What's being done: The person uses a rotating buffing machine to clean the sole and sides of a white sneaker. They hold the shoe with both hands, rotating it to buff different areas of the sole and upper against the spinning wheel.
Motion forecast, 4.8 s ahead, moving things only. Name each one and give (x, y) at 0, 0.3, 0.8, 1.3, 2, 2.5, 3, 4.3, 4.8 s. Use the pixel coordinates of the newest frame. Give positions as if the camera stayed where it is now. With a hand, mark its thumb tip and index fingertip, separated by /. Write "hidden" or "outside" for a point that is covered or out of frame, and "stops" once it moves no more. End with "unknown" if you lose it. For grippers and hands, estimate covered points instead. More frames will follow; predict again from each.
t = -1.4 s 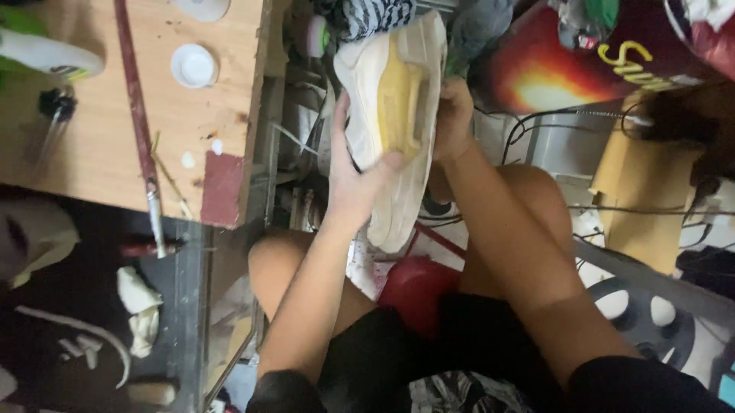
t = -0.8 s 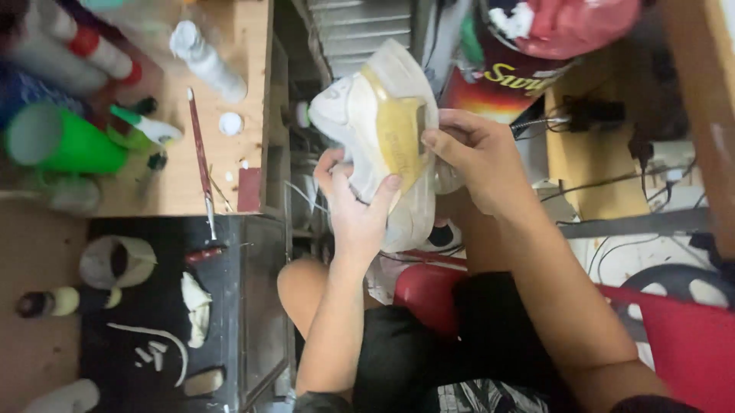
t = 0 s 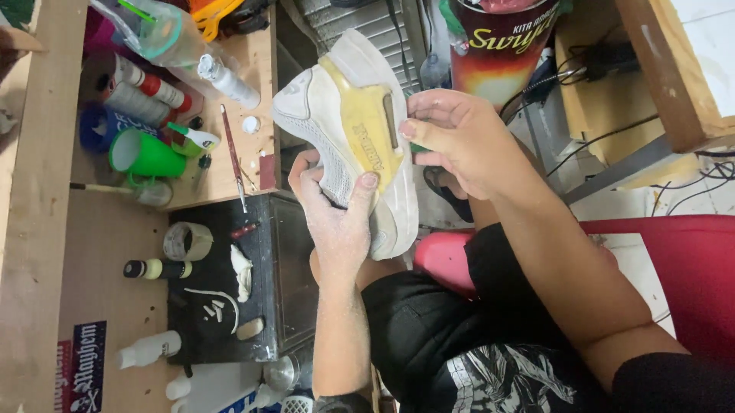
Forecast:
white and yellow sneaker: (354, 135) (347, 143) (375, 151) (362, 148) (354, 147) (352, 145) (349, 150) (352, 142) (359, 139)
left hand: (371, 170)/(338, 180) (342, 163)/(329, 158) (326, 145)/(325, 140) (344, 126)/(339, 126) (334, 130)/(342, 137) (333, 119)/(342, 126) (333, 128)/(332, 147) (337, 130)/(319, 129) (342, 150)/(320, 137)
right hand: (398, 128)/(399, 107) (395, 122)/(391, 108) (346, 108)/(357, 104) (338, 108)/(354, 125) (336, 105)/(349, 123) (333, 110)/(347, 128) (332, 118)/(347, 137) (335, 115)/(346, 127) (343, 121)/(348, 116)

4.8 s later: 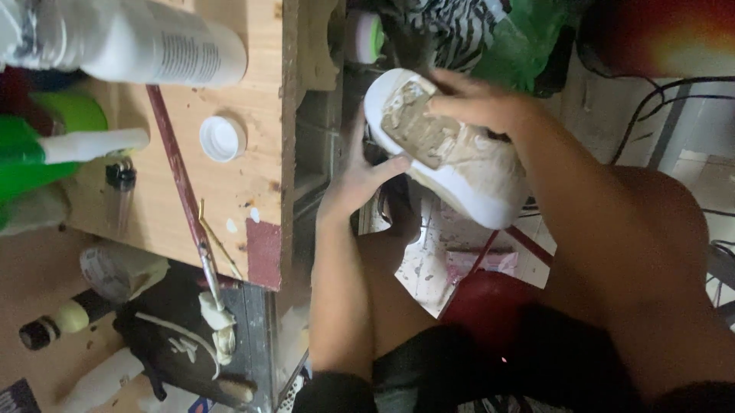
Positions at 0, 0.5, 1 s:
white and yellow sneaker: (446, 147) (453, 128) (483, 151)
left hand: (408, 162)/(366, 102) (442, 137)/(408, 87) (452, 202)/(399, 124)
right hand: (429, 112)/(434, 74) (435, 161)/(424, 74) (444, 202)/(434, 96)

